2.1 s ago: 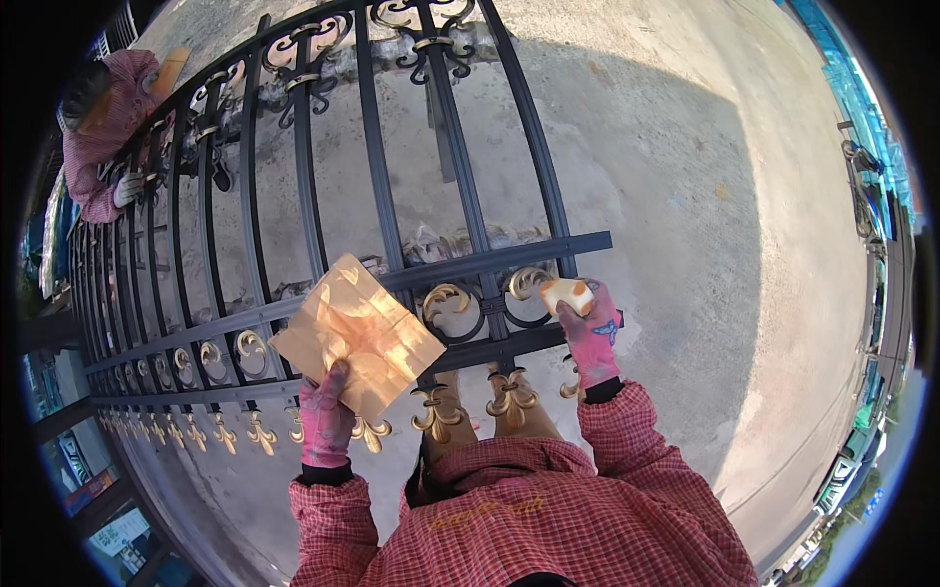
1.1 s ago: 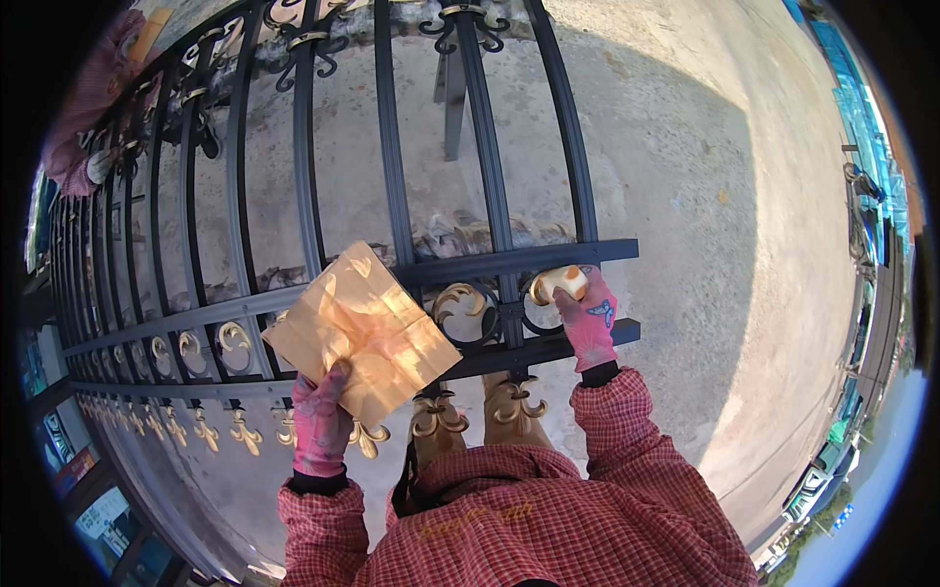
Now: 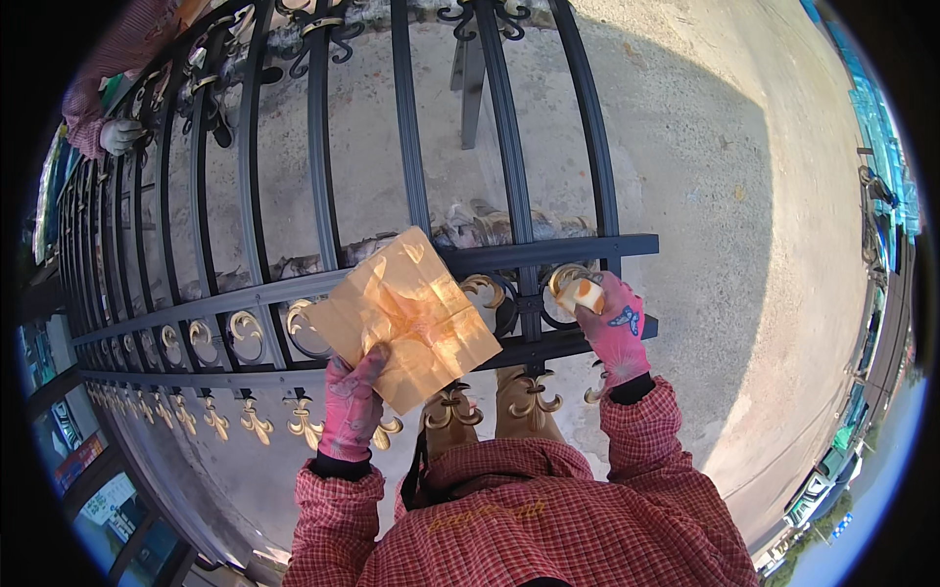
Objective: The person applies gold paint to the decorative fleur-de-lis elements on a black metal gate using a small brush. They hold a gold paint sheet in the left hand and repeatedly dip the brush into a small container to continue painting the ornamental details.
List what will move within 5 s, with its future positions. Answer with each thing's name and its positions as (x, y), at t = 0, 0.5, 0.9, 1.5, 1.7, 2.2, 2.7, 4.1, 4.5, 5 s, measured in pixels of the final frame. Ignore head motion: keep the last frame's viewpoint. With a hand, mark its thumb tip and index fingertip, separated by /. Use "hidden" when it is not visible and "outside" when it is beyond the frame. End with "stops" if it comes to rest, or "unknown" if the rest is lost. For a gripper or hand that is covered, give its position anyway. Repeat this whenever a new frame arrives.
gold-stained cardboard sheet: (402, 318) (471, 313) (446, 309) (442, 309) (435, 311) (360, 324) (377, 325) (576, 441) (601, 489) (691, 442)
small white paint sponge: (583, 296) (544, 330) (603, 308) (584, 294) (581, 293) (636, 308) (597, 295) (602, 416) (599, 306) (577, 281)
left hand: (378, 350)/(376, 322) (447, 339)/(448, 315) (418, 334)/(417, 312) (409, 336)/(409, 311) (404, 336)/(402, 313) (334, 356)/(329, 331) (348, 353)/(350, 329) (568, 464)/(551, 444) (610, 509)/(590, 500) (712, 457)/(691, 457)
right hand: (579, 310)/(590, 282) (542, 352)/(552, 302) (592, 317)/(619, 296) (580, 296)/(604, 278) (575, 305)/(595, 281) (628, 317)/(653, 295) (593, 301)/(621, 269) (610, 396)/(587, 423) (606, 286)/(587, 320) (576, 262)/(570, 297)

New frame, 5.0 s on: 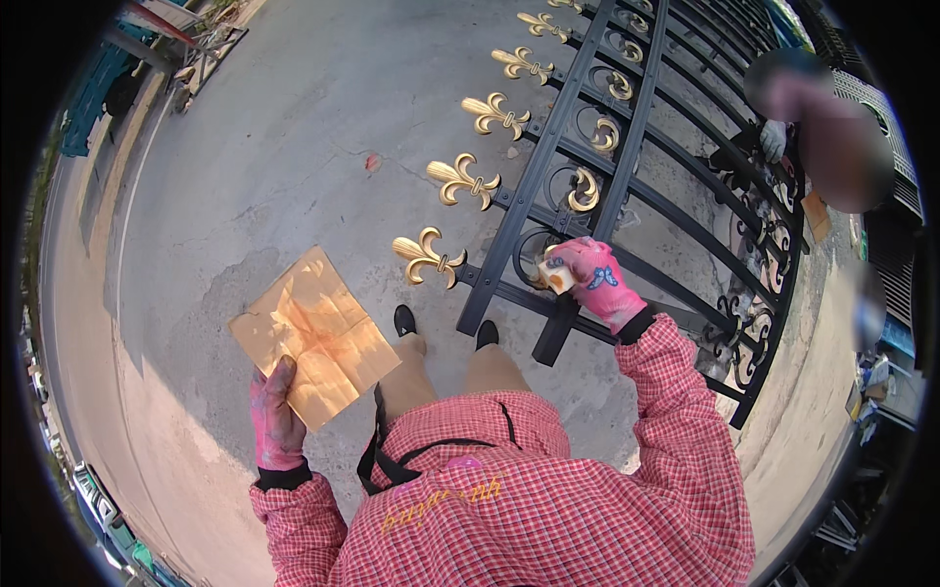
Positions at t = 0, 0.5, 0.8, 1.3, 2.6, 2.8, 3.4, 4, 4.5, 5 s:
gold-stained cardboard sheet: (314, 338) (319, 372) (331, 396) (377, 443) (396, 441) (399, 438) (401, 439) (371, 409) (290, 324) (279, 188)
small white paint sponge: (557, 274) (555, 281) (552, 277) (557, 277) (581, 202) (585, 205) (589, 201) (594, 183) (626, 230) (586, 246)
left hand: (284, 360)/(283, 334) (290, 396)/(290, 375) (308, 424)/(303, 402) (364, 478)/(349, 457) (387, 478)/(371, 457) (388, 474)/(372, 456) (392, 476)/(375, 457) (357, 441)/(344, 421) (264, 343)/(266, 323) (243, 190)/(257, 177)
right hand: (570, 282)/(552, 260) (569, 278)/(550, 266) (564, 275)/(545, 268) (567, 270)/(547, 270) (589, 194)/(572, 190) (590, 195)/(574, 192) (591, 202)/(579, 201) (600, 191)/(593, 167) (620, 236)/(631, 226) (569, 248)/(591, 244)

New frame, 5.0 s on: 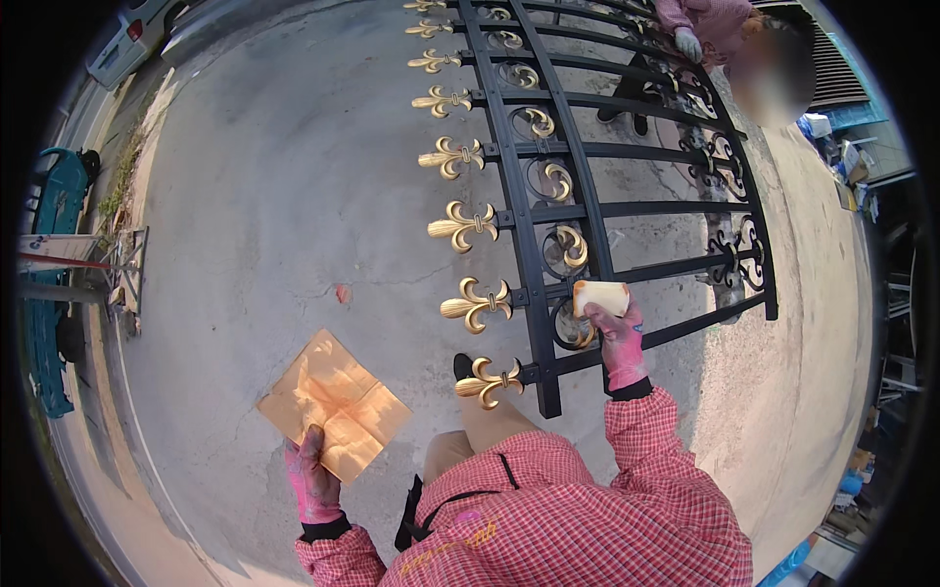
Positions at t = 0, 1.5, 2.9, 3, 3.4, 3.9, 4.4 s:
gold-stained cardboard sheet: (333, 405) (487, 74) (544, 91) stops
small white paint sponge: (601, 298) (579, 273) (571, 283) (574, 281) stops
left hand: (309, 428)/(302, 404) (475, 49)/(483, 60) (540, 64)/(544, 75) stops
right hand: (591, 309)/(602, 292) (567, 268)/(593, 277) (561, 271)/(579, 289) (565, 272)/(579, 290) (568, 274)/(577, 290) stops

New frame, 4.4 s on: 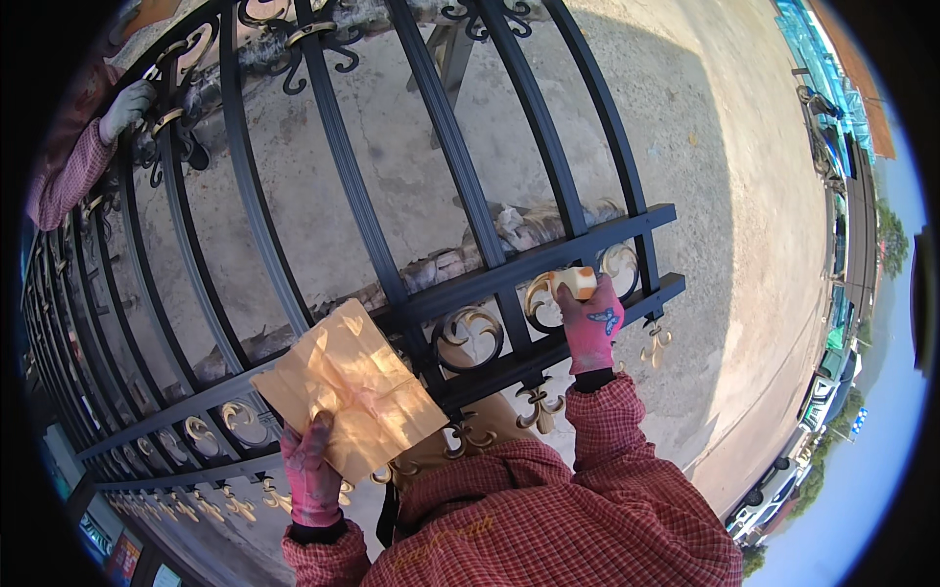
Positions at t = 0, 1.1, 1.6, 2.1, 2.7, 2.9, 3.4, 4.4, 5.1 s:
gold-stained cardboard sheet: (350, 390) (350, 399) (354, 419) (356, 428) (319, 434) (301, 423) (307, 412) stops
small white paint sponge: (574, 283) (554, 300) (630, 302) (506, 423) (430, 427) (506, 352) (501, 318) (489, 322) (487, 329)
left hand: (320, 421)/(313, 393) (324, 432)/(313, 400) (330, 453)/(318, 420) (329, 453)/(322, 423) (290, 450)/(291, 423) (271, 443)/(273, 417) stops
right hand: (561, 290)/(584, 288) (557, 316)/(560, 283) (620, 309)/(641, 288) (492, 435)/(519, 398) (428, 438)/(438, 412) (492, 359)/(518, 339) (491, 331)/(512, 310) (482, 337)/(499, 311) (485, 348)/(489, 312)

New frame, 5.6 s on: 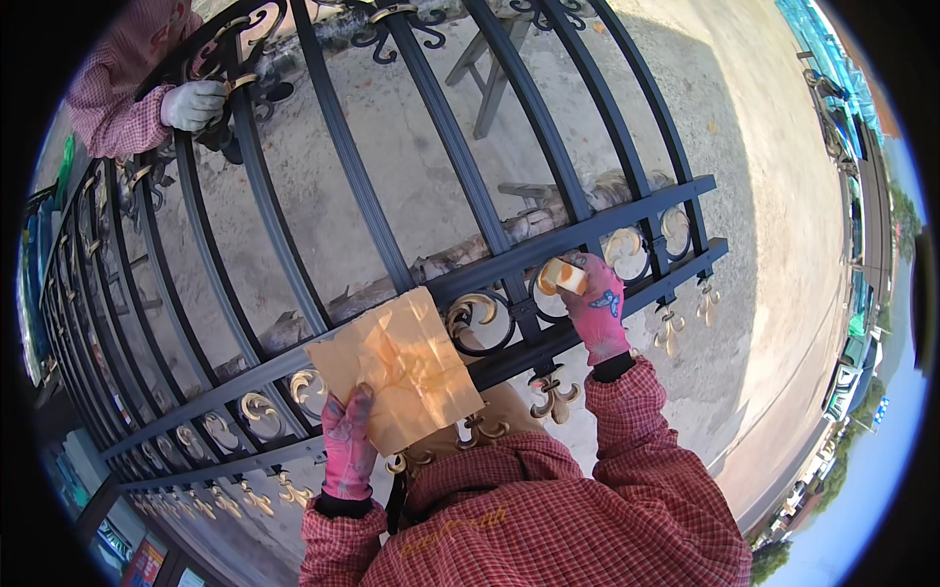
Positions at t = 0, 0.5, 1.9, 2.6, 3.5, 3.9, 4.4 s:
gold-stained cardboard sheet: (395, 370) (395, 369) (373, 374) (334, 419) (319, 420) stops
small white paint sponge: (564, 276) (580, 274) (584, 288) (480, 314) (484, 323) (494, 323) (497, 310)
left hand: (359, 395)/(361, 375) (359, 395)/(359, 372) (343, 401)/(340, 381) (306, 444)/(307, 422) (289, 444)/(294, 420) stops
right hand: (561, 294)/(572, 261) (571, 290)/(589, 268) (570, 301)/(588, 274) (491, 328)/(493, 295) (495, 331)/(483, 303) (500, 334)/(486, 307) (488, 325)/(499, 294)

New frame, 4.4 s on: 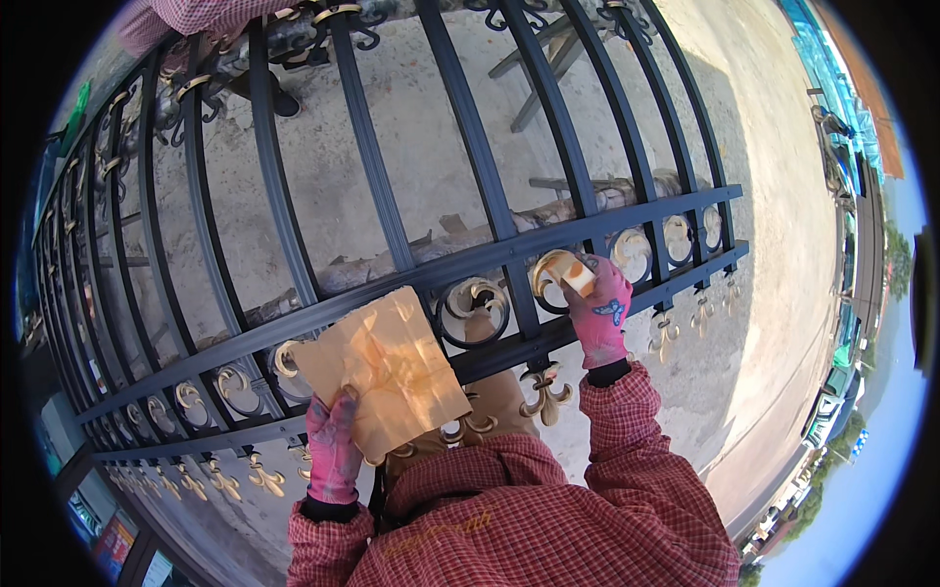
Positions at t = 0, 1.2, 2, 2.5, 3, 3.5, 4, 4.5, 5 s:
gold-stained cardboard sheet: (382, 373) (452, 366) (426, 342) (406, 350) (391, 366) (390, 391) (347, 399) (321, 402) (318, 397)
small white paint sponge: (571, 273) (511, 358) (586, 277) (565, 277) (542, 315) (436, 405) (500, 292) (506, 295) (495, 288)
left hand: (345, 394)/(347, 370) (413, 379)/(413, 348) (391, 358)/(385, 335) (370, 370)/(368, 348) (360, 387)/(354, 361) (358, 407)/(356, 374) (316, 419)/(318, 398) (291, 420)/(291, 399) (286, 415)/(288, 393)
right hand: (560, 288)/(576, 258) (502, 374)/(519, 324) (571, 280)/(594, 274) (561, 283)/(587, 263) (529, 324)/(548, 288) (453, 411)/(431, 382) (491, 303)/(516, 278) (493, 303)/(513, 280) (490, 299)/(504, 273)

